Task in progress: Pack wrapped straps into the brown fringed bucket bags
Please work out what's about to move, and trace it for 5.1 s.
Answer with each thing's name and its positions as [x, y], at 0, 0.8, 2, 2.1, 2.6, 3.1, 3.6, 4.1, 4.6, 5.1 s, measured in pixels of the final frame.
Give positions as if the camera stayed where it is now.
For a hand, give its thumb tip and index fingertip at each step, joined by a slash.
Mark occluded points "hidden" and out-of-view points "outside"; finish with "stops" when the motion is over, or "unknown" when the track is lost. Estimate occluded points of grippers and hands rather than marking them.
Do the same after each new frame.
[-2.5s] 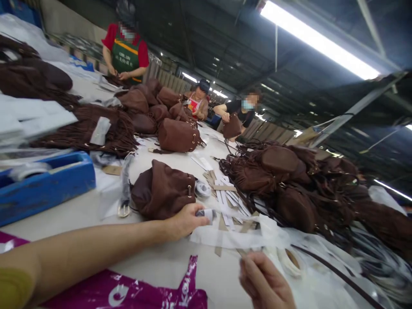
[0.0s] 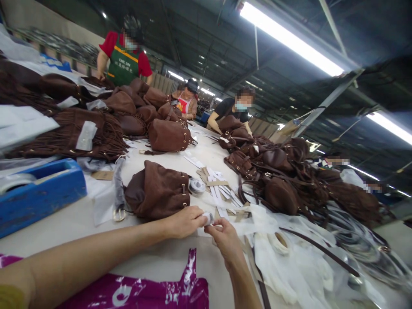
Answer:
brown fringed bucket bag: [158, 191] [158, 191] [158, 191] [158, 191] [158, 191] [158, 191] [158, 191] [155, 186] [148, 185] [152, 178]
coiled wrapped strap: [207, 219] [205, 221] [205, 219] [204, 218] [204, 219] [207, 220] [209, 223] [176, 202] hidden hidden
left hand: [207, 219]/[200, 227] [206, 220]/[199, 235] [208, 232]/[198, 234] [205, 232]/[199, 233] [205, 221]/[207, 221] [200, 216]/[201, 219] [198, 238]/[201, 233] [165, 211]/[172, 205] [137, 226]/[140, 220] [165, 170]/[165, 171]
right hand: [206, 227]/[213, 227] [202, 224]/[209, 230] [209, 225]/[211, 235] [208, 223]/[210, 233] [212, 223]/[213, 236] [206, 222]/[209, 235] [203, 221]/[202, 224] [215, 231]/[205, 234] [202, 229]/[199, 228] [200, 197]/[195, 192]

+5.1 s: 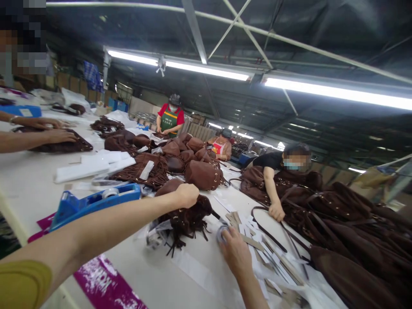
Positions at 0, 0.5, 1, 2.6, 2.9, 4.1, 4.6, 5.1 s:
brown fringed bucket bag: [183, 209] [213, 165] [203, 221] [208, 226] [208, 223] [208, 227] stops
coiled wrapped strap: [223, 234] [218, 205] hidden [256, 288] stops
left hand: [194, 200]/[194, 202] [202, 154]/[206, 156] [206, 247]/[212, 253] [195, 260]/[194, 272] [190, 253]/[192, 260] [194, 256]/[195, 261] [195, 249]/[194, 258] [193, 246]/[194, 257]
right hand: [227, 242]/[222, 234] [250, 209]/[237, 212] [203, 250]/[213, 223] [192, 238]/[187, 224] [196, 235]/[191, 218] unknown

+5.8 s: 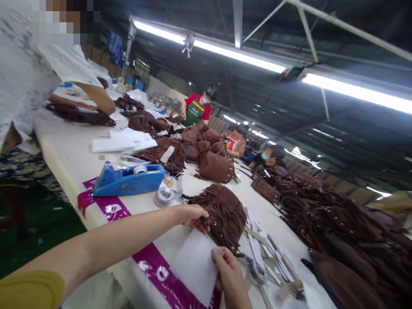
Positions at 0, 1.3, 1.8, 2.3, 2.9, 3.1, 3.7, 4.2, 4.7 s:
white wrapping sheet: [195, 266] [197, 241] [194, 238] [202, 235] [200, 238] [200, 237] [199, 237] [196, 231] [198, 231]
left hand: [208, 218]/[211, 225] [208, 222]/[207, 219] [206, 225]/[204, 217] [206, 217]/[207, 221] [213, 228]/[205, 227] [210, 227]/[204, 226] [208, 229]/[205, 227] [210, 227]/[207, 225] [211, 226]/[207, 223]
right hand: [213, 248]/[214, 258] [213, 228]/[212, 235] [215, 226]/[209, 229] [209, 226]/[210, 231] [206, 227]/[207, 232] [207, 228]/[207, 230] [208, 229]/[213, 234] [211, 221]/[212, 226] [205, 227]/[212, 219]

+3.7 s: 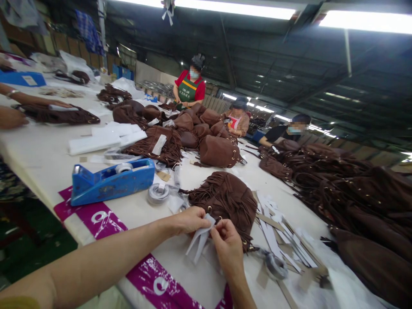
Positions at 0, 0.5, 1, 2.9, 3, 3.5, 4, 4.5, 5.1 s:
white wrapping sheet: [201, 238] [197, 231] [198, 230] hidden hidden hidden [207, 233] [212, 229] [209, 234]
piece of clear tape: hidden hidden hidden hidden hidden hidden outside [217, 231] hidden
right hand: [211, 226]/[217, 232] [212, 219]/[215, 222] [206, 226]/[215, 214] unknown

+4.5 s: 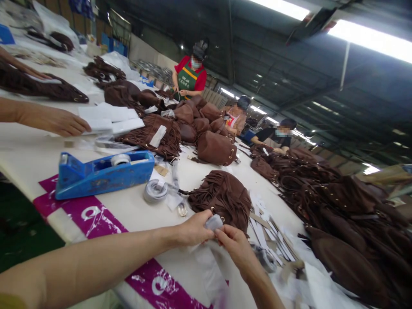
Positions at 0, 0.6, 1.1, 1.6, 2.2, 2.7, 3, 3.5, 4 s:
white wrapping sheet: [210, 227] [206, 232] [207, 232] [209, 230] [206, 230] [206, 242] [206, 236] [206, 236] [212, 230]
left hand: [212, 236]/[213, 227] [218, 225]/[216, 227] [221, 228]/[221, 230] [215, 227]/[208, 215] [221, 221]/[211, 229] [211, 230]/[204, 236] [203, 215]/[208, 213] [200, 207]/[205, 210] [200, 203]/[199, 207]
right hand: [216, 231]/[221, 243] [215, 233]/[217, 232] [213, 235]/[214, 236] [219, 223]/[217, 231] [218, 228]/[215, 232] [238, 241]/[234, 244] [241, 245]/[236, 239] [236, 240]/[233, 233] [244, 238]/[243, 242]

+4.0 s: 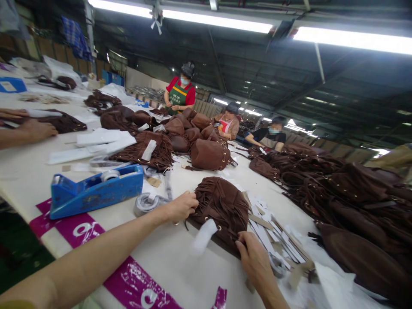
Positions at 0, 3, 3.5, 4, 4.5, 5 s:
brown fringed bucket bag: [220, 212] [110, 129] stops
brown fringed bucket bag: [145, 150] [158, 148] [163, 147] [204, 187] [205, 192] [206, 187]
left hand: [194, 210]/[192, 214] [163, 150]/[162, 146] [170, 147]/[168, 144] [211, 185]/[215, 185] [183, 207]/[187, 203] [183, 199]/[191, 200]

